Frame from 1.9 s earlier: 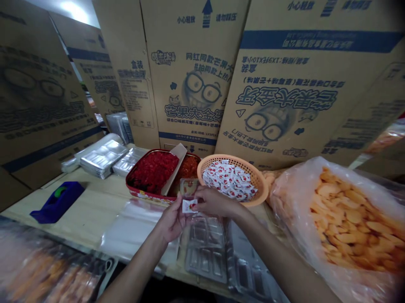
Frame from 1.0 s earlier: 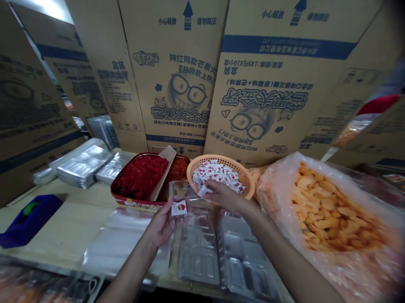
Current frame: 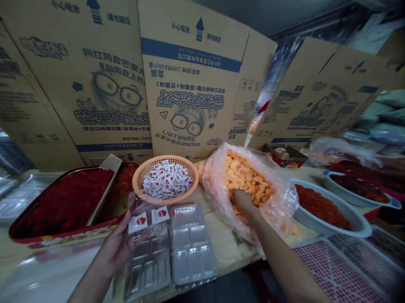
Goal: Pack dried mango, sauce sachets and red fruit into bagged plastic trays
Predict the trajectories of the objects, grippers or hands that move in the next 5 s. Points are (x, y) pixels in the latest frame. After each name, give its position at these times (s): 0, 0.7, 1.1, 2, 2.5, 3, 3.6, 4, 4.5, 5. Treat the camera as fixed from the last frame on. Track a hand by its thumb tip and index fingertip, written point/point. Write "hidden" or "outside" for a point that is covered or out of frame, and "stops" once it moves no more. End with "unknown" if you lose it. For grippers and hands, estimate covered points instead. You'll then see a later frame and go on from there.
clear plastic compartment tray: (149, 224) (169, 232) (171, 231) (188, 225) (182, 228) (176, 228) (144, 240) (90, 256) (6, 287) outside
white and red sauce sachet: (138, 222) (158, 228) (160, 228) (181, 222) (171, 227) (165, 226) (131, 242) (71, 267) outside outside
white and red sauce sachet: (160, 215) (181, 224) (182, 224) (188, 222) (191, 220) (186, 219) (155, 229) (105, 244) (33, 268) (23, 256)
dried mango slice: hidden hidden hidden (179, 199) (173, 204) (168, 204) (132, 215) (74, 235) outside outside
dried mango slice: hidden hidden hidden hidden hidden hidden (145, 205) (96, 223) (17, 250) (8, 240)
left hand: (136, 215)/(141, 207) (157, 219)/(163, 215) (161, 219)/(165, 214) (175, 213)/(179, 205) (168, 218)/(170, 211) (163, 217)/(167, 211) (123, 232)/(131, 218) (58, 257)/(79, 241) outside outside
right hand: (229, 196)/(232, 194) (242, 181)/(239, 178) (239, 187)/(236, 184) (182, 198)/(186, 202) (239, 185)/(238, 183) (241, 176)/(242, 173) (152, 204)/(148, 201) (119, 196)/(115, 197) (116, 198)/(115, 193) (113, 199)/(114, 198)

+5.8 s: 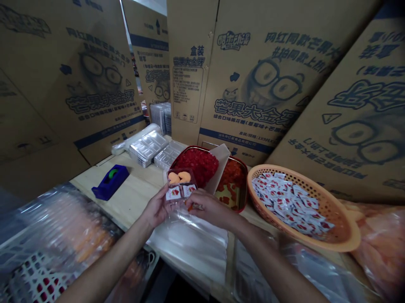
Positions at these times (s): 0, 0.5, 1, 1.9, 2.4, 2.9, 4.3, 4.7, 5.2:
clear plastic compartment tray: (181, 194) (182, 193) (176, 191) (177, 188) (162, 187) (157, 186) (175, 187) (188, 193) (198, 207)
white and red sauce sachet: (173, 193) (172, 191) (168, 189) (169, 188) (153, 186) (148, 186) (167, 185) (179, 191) (188, 203)
white and red sauce sachet: (189, 190) (189, 189) (184, 186) (184, 184) (168, 181) (163, 181) (182, 181) (195, 189) (206, 203)
dried mango slice: (173, 178) (172, 177) (167, 175) (169, 175) (151, 173) (147, 174) (166, 172) (179, 176) (189, 187)
dried mango slice: (185, 177) (183, 175) (178, 174) (179, 174) (162, 171) (158, 170) (177, 170) (190, 176) (201, 187)
small orange fruit piece: (194, 206) (197, 205) (191, 202) (182, 198) (176, 195) (173, 196) (190, 196) (200, 207) (215, 223)
small orange fruit piece: hidden hidden hidden (171, 203) (155, 203) (151, 203) (168, 203) (180, 210) (188, 225)
left hand: (170, 186)/(177, 185) (167, 184)/(174, 183) (165, 183)/(170, 182) (165, 181)/(173, 180) (147, 181)/(153, 178) (143, 182)/(149, 179) (162, 180)/(168, 178) (175, 184)/(182, 182) (184, 195)/(191, 193)
right hand: (190, 211)/(189, 210) (210, 193)/(206, 185) (223, 197)/(225, 194) (176, 203)/(172, 199) (197, 187)/(194, 191) (186, 183)/(183, 185) (226, 197)/(225, 196) (202, 206)/(197, 205) (249, 221)/(242, 214)

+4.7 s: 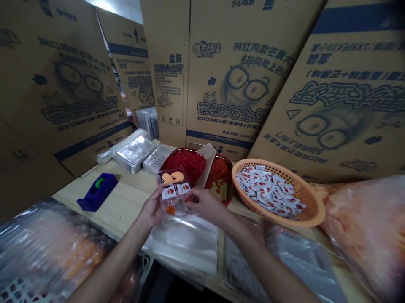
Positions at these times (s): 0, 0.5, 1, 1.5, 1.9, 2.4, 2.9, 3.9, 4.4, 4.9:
clear plastic compartment tray: (177, 194) (187, 205) (187, 210) (189, 212) (195, 219) (193, 219) (241, 233) (257, 248) (245, 250) (243, 251)
white and red sauce sachet: (168, 193) (177, 203) (178, 209) (180, 209) (186, 215) (183, 214) (229, 218) (245, 229) (234, 229) (232, 234)
white and red sauce sachet: (184, 189) (194, 200) (195, 205) (197, 207) (199, 209) (202, 213) (253, 231) (271, 245) (260, 245) (259, 249)
dried mango slice: (167, 178) (177, 188) (178, 192) (180, 194) (183, 200) (184, 194) (235, 199) (253, 209) (241, 204) (235, 204)
dried mango slice: (178, 177) (189, 186) (190, 191) (192, 192) (194, 193) (196, 194) (250, 206) (269, 218) (258, 212) (253, 211)
small orange fruit piece: (189, 205) (203, 218) (204, 226) (206, 227) (210, 235) (209, 239) (255, 267) (270, 282) (263, 290) (264, 301)
small orange fruit piece: (170, 210) (178, 224) (177, 231) (181, 231) (187, 237) (182, 239) (221, 243) (235, 251) (224, 263) (224, 277)
small dark red fruit piece: hidden (191, 222) (191, 229) (194, 231) (200, 238) (196, 242) (238, 260) (252, 271) (243, 280) (246, 295)
clear plastic tray lid: (243, 257) (243, 257) (243, 257) (243, 257) (194, 216) (193, 217) (241, 232) (255, 247) (243, 249) (241, 250)
clear plastic sleeve bag: hidden hidden (184, 250) (184, 250) (184, 250) (184, 250) (184, 250) (185, 237) (213, 223) (197, 220)
left hand: (164, 186)/(171, 184) (173, 195)/(180, 193) (174, 201)/(180, 195) (176, 202)/(184, 200) (180, 202)/(190, 201) (185, 215)/(184, 202) (202, 224)/(204, 215) (192, 215)/(196, 217) (203, 203)/(199, 208) (194, 190)/(191, 195)
right hand: (189, 203)/(185, 203) (234, 212)/(228, 207) (239, 217)/(236, 211) (232, 204)/(230, 215) (177, 181)/(180, 183) (201, 192)/(201, 187) (248, 218)/(243, 212) (267, 232)/(265, 226) (257, 231)/(252, 219) (258, 232)/(248, 219)

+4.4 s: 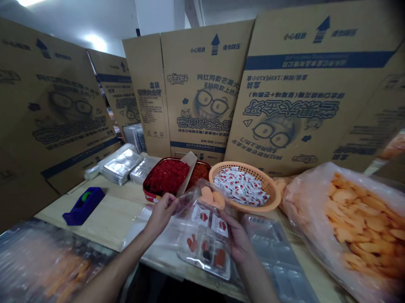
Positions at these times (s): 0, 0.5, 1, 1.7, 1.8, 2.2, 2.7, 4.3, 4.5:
clear plastic compartment tray: (209, 231) (206, 231) (204, 229) (206, 241) (206, 243) (211, 228) (210, 186) (200, 205) (196, 205)
white and red sauce sachet: (201, 215) (199, 219) (195, 217) (195, 233) (194, 236) (202, 216) (208, 178) (193, 197) (188, 195)
white and red sauce sachet: (220, 225) (217, 227) (217, 224) (217, 235) (216, 237) (222, 227) (220, 192) (209, 207) (205, 203)
dried mango slice: (206, 195) (201, 195) (201, 192) (196, 208) (196, 210) (209, 200) (222, 172) (201, 184) (197, 180)
dried mango slice: (218, 199) (214, 199) (216, 197) (209, 208) (208, 211) (221, 204) (230, 181) (213, 189) (208, 184)
small orange fruit piece: (220, 258) (219, 264) (218, 259) (224, 272) (224, 273) (221, 259) (206, 207) (204, 231) (201, 228)
small orange fruit piece: (192, 243) (191, 252) (186, 246) (193, 269) (194, 271) (195, 240) (195, 185) (182, 215) (181, 225)
small dark red fruit piece: (206, 253) (206, 263) (202, 258) (210, 274) (211, 277) (207, 253) (200, 195) (192, 228) (190, 225)
clear plastic tray lid: (209, 231) (206, 231) (204, 229) (206, 241) (206, 242) (211, 228) (210, 186) (200, 205) (196, 205)
clear plastic sleeve bag: (182, 210) (169, 210) (179, 239) (183, 256) (182, 255) (180, 237) (186, 226) (193, 248) (186, 245)
left hand: (178, 199)/(176, 204) (171, 189)/(169, 194) (185, 202)/(183, 201) (179, 216)/(182, 229) (179, 220)/(178, 226) (175, 217)/(172, 221) (183, 234)/(175, 231) (178, 231)/(179, 226) (177, 223)/(181, 218)
right hand: (217, 213)/(215, 206) (216, 213)/(211, 206) (215, 211)/(210, 203) (211, 222)/(209, 215) (211, 223)/(208, 216) (220, 213)/(218, 209) (225, 185)/(222, 179) (211, 201)/(210, 195) (206, 195)/(205, 196)

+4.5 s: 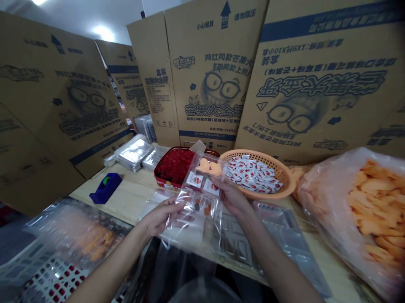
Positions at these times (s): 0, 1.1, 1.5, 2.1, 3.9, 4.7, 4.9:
clear plastic compartment tray: (202, 189) (195, 242) (173, 248) (121, 293) hidden hidden hidden
white and red sauce sachet: (195, 179) (185, 239) hidden hidden hidden hidden hidden
white and red sauce sachet: (212, 187) (205, 243) hidden hidden hidden hidden hidden
dried mango slice: (204, 165) (188, 213) hidden hidden hidden hidden hidden
dried mango slice: (215, 169) (201, 215) hidden hidden hidden hidden hidden
small orange fruit piece: (188, 205) (177, 262) hidden hidden hidden hidden hidden
clear plastic tray lid: (202, 189) (195, 242) (173, 248) (121, 293) hidden hidden hidden
clear plastic sleeve bag: (192, 221) (191, 246) (172, 252) (118, 297) hidden hidden hidden
left hand: (184, 204)/(189, 200) (184, 195)/(188, 192) (176, 218)/(182, 215) (110, 274)/(119, 258) unknown
right hand: (212, 179)/(212, 180) (194, 193)/(194, 198) (188, 231)/(181, 207) (137, 269)/(142, 265) (270, 207)/(266, 205) stops

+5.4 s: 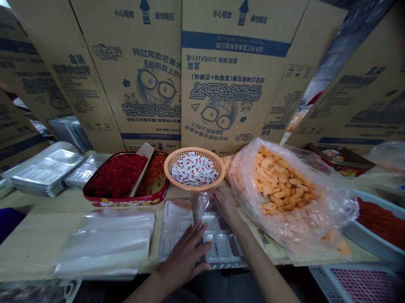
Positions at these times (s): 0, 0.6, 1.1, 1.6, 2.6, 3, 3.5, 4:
clear plastic compartment tray: (216, 226) (209, 223) (186, 216) (191, 214) (199, 215) (192, 212) (175, 208) (148, 208)
dried mango slice: hidden hidden hidden hidden (205, 188) (199, 187) (174, 190) (144, 190)
dried mango slice: hidden hidden hidden hidden hidden (263, 174) (183, 192) (155, 187)
left hand: (207, 267)/(213, 245) (201, 221)/(197, 204) (184, 207)/(181, 196) (196, 205)/(193, 194) (203, 210)/(201, 196) (194, 210)/(196, 196) (170, 214)/(173, 196) (144, 210)/(148, 197)
right hand: (212, 194)/(207, 191) (212, 177)/(209, 172) (271, 179)/(267, 177) (271, 177)/(272, 174) (264, 188)/(263, 188) (262, 178)/(260, 171) (189, 194)/(182, 200) (192, 181)/(189, 169)

